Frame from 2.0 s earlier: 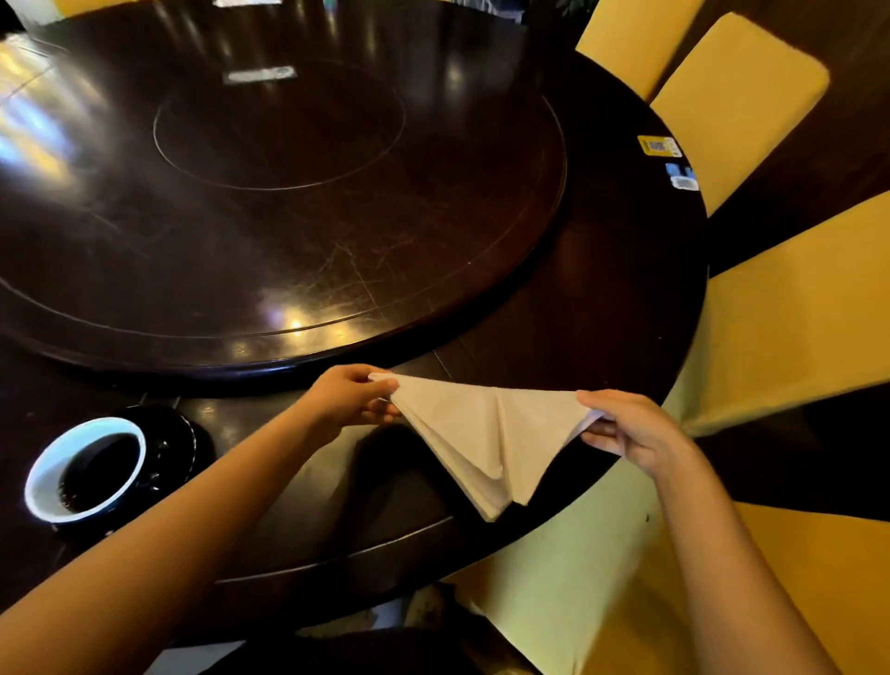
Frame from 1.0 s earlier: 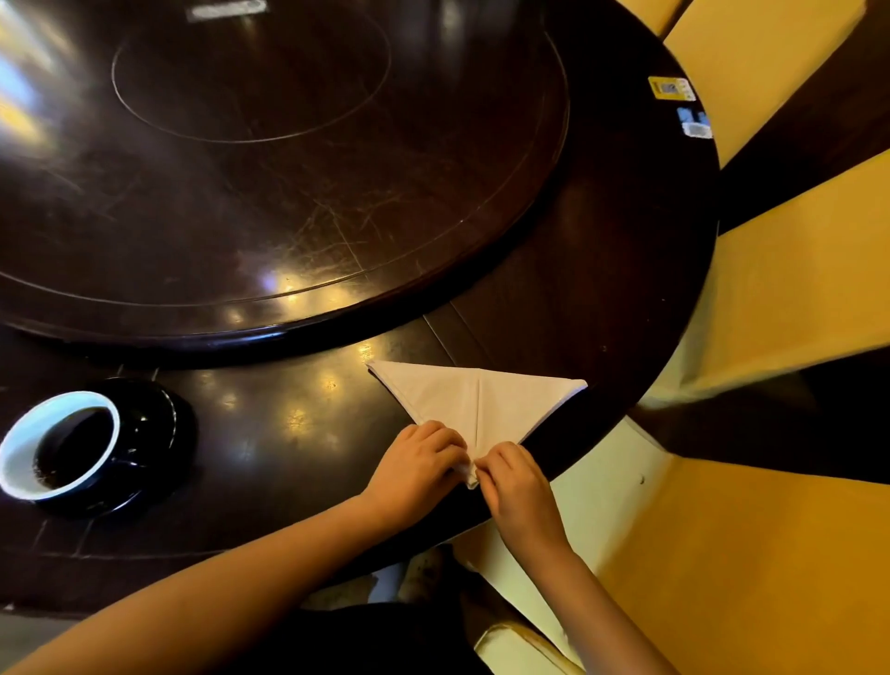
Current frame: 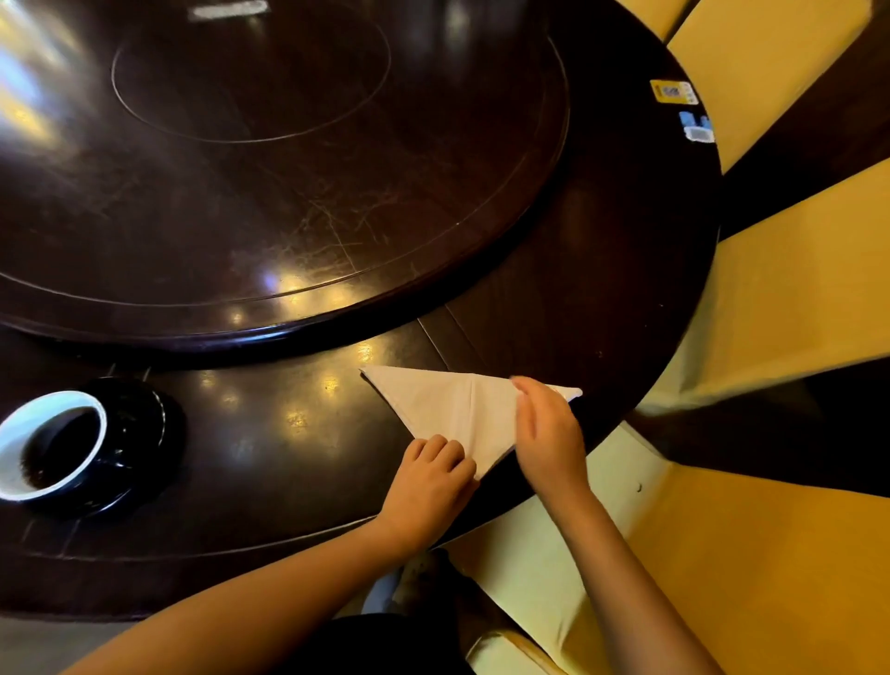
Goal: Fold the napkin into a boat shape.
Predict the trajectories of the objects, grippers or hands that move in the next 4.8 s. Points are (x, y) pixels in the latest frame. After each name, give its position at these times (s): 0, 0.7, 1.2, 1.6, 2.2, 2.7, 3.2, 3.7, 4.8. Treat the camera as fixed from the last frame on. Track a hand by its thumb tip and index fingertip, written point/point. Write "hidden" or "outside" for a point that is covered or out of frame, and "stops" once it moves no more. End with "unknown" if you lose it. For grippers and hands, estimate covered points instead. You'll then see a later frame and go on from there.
white cloth napkin: (470, 413) (467, 412) (466, 415) (462, 420) (452, 429) (463, 421) (472, 435) (460, 408) (462, 375)
left hand: (474, 477)/(467, 468) (473, 478)/(465, 478) (471, 492)/(466, 483) (435, 476)/(434, 474) (436, 479)/(431, 482) (436, 479)/(432, 479) (436, 479)/(433, 484) (438, 486)/(422, 474) (414, 447)/(404, 457)
right hand: (524, 390)/(515, 376) (501, 409)/(505, 378) (523, 415)/(526, 387) (526, 434)/(531, 426) (427, 370)/(431, 329) (566, 483)/(536, 438) (575, 507)/(556, 495) (504, 383)/(505, 386) (402, 405)/(400, 358)

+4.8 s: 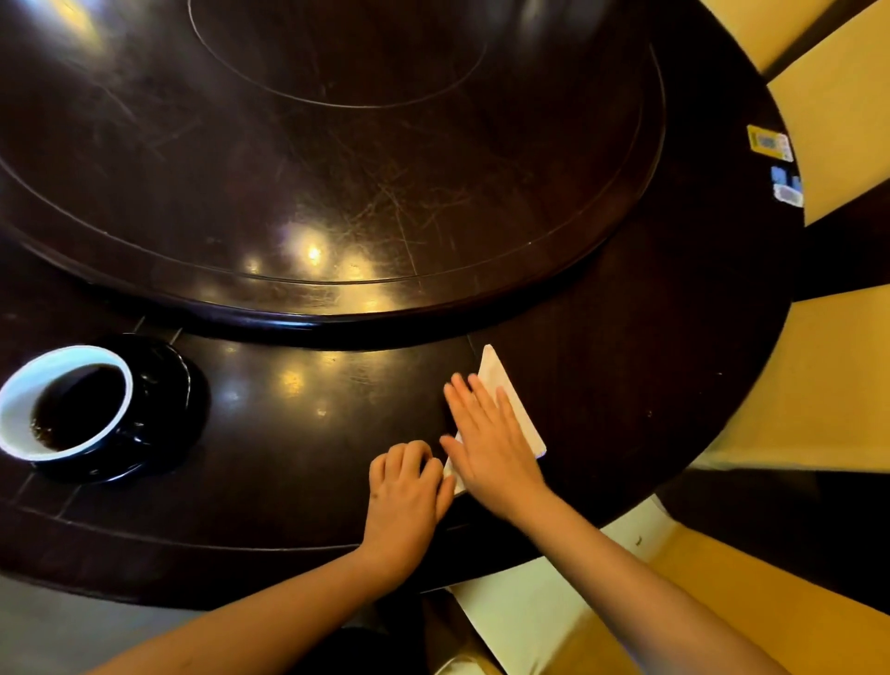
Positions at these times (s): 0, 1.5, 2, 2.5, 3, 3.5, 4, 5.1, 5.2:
white cloth napkin: (509, 411) (491, 432) (501, 414) (505, 419) (516, 447) (477, 450) (472, 465) (231, 408) (241, 405)
left hand: (444, 475)/(430, 480) (449, 481)/(438, 486) (485, 480)/(474, 427) (472, 441)/(486, 433) (491, 465)/(503, 452) (449, 468)/(471, 450) (483, 444)/(464, 446) (213, 485)/(213, 498) (209, 492)/(207, 504)
right hand: (443, 431)/(448, 378) (506, 395)/(517, 383) (516, 393)/(527, 357) (549, 344)/(521, 367) (565, 332)/(543, 388) (542, 316)/(515, 378) (484, 323)/(473, 396) (262, 345)/(263, 331) (305, 386)/(281, 352)

